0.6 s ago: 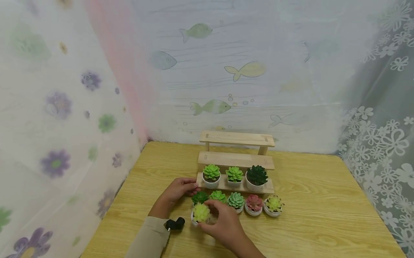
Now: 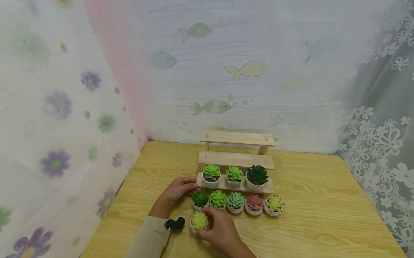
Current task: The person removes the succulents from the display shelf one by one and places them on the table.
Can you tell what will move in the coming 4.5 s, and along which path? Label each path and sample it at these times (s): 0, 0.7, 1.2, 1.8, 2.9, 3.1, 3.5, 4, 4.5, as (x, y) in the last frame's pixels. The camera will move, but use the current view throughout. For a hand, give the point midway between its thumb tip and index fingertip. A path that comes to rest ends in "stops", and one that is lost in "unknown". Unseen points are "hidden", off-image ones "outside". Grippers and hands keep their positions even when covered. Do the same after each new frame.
right hand: (196, 221) (197, 217) (197, 216) (198, 216) (212, 201) (219, 195) (236, 185) (254, 177) (255, 176)

